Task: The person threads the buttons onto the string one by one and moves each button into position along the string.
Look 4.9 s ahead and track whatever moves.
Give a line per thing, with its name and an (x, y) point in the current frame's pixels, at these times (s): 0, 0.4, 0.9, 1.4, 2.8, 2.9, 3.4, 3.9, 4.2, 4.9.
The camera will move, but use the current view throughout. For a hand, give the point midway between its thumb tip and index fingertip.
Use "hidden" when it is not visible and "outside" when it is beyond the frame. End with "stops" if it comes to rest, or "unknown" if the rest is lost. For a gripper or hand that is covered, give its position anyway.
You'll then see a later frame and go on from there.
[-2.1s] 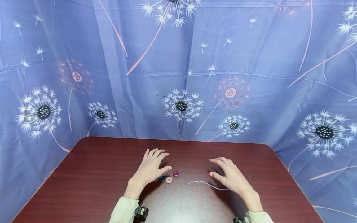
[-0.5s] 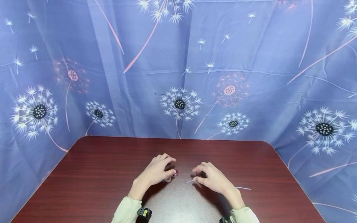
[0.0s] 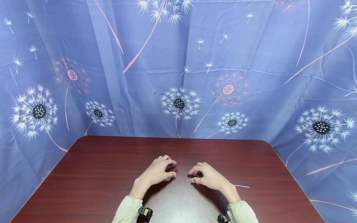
thin lilac string: (190, 180) (190, 180) (190, 180) (190, 180) (192, 172) (192, 172) (193, 168) (193, 164) (192, 161) (189, 159)
dark red button: (175, 171) (175, 171) (175, 171) (174, 171) (175, 171) (175, 170) (177, 163) (178, 160) (179, 159) (182, 158)
left hand: (178, 168) (177, 171) (177, 171) (177, 173) (178, 173) (178, 171) (180, 164) (182, 161) stops
right hand: (192, 178) (193, 179) (194, 180) (196, 180) (196, 171) (197, 170) (196, 167) (196, 165) (196, 162) (193, 160)

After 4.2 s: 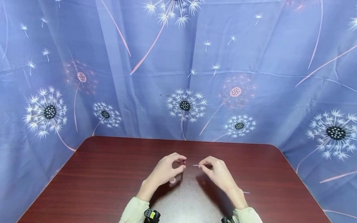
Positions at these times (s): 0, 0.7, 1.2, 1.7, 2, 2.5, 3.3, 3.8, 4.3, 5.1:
thin lilac string: (197, 165) (195, 163) (194, 164) (193, 164) (192, 165) (190, 165) (189, 165) (196, 180) stops
dark red button: (185, 162) (187, 161) (188, 163) (188, 163) (188, 164) (189, 164) (189, 164) (189, 164) (190, 166) (189, 169)
right hand: (201, 166) (199, 164) (198, 165) (197, 166) (196, 166) (194, 167) (193, 168) stops

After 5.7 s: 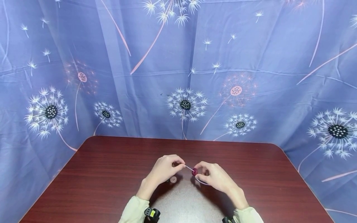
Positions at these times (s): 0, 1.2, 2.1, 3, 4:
thin lilac string: (200, 181) (195, 172) (199, 174) (199, 177) (200, 177)
dark red button: (195, 172) (204, 179) (209, 180) stops
left hand: (187, 165) (183, 163) (180, 160) (184, 163) (187, 165)
right hand: (197, 173) (206, 179) (211, 180) (210, 174) (202, 170)

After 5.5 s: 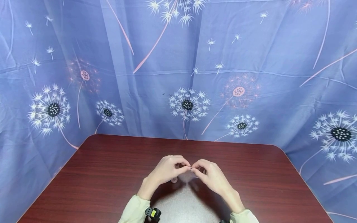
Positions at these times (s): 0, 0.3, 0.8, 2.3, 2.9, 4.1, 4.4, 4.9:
thin lilac string: (195, 176) (191, 167) (192, 167) (198, 177) stops
left hand: (192, 168) (191, 167) (191, 167) (181, 165) (177, 165) (169, 166) (168, 167) (167, 169)

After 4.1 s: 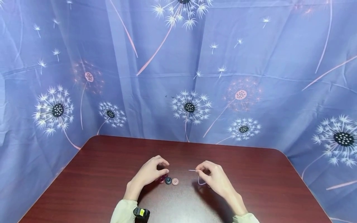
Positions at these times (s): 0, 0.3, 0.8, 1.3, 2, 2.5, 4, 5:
dark red button: (166, 175) (166, 175) (166, 175) (165, 173) (165, 172) (165, 170) (174, 164) (180, 164)
left hand: (170, 168) (170, 169) (168, 171) (169, 174) (169, 174) (169, 172) (177, 165) (183, 165)

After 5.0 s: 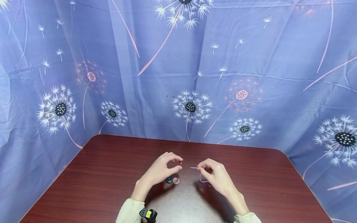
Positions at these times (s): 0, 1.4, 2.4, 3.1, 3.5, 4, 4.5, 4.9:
thin lilac string: (201, 180) (200, 179) (200, 181) (200, 180) (200, 180) (200, 180) (193, 170) (190, 170)
dark red button: (181, 164) (188, 168) (188, 168) (188, 168) (188, 169) (189, 169) stops
left hand: (184, 164) (190, 168) (191, 169) (191, 169) (191, 170) (192, 170) stops

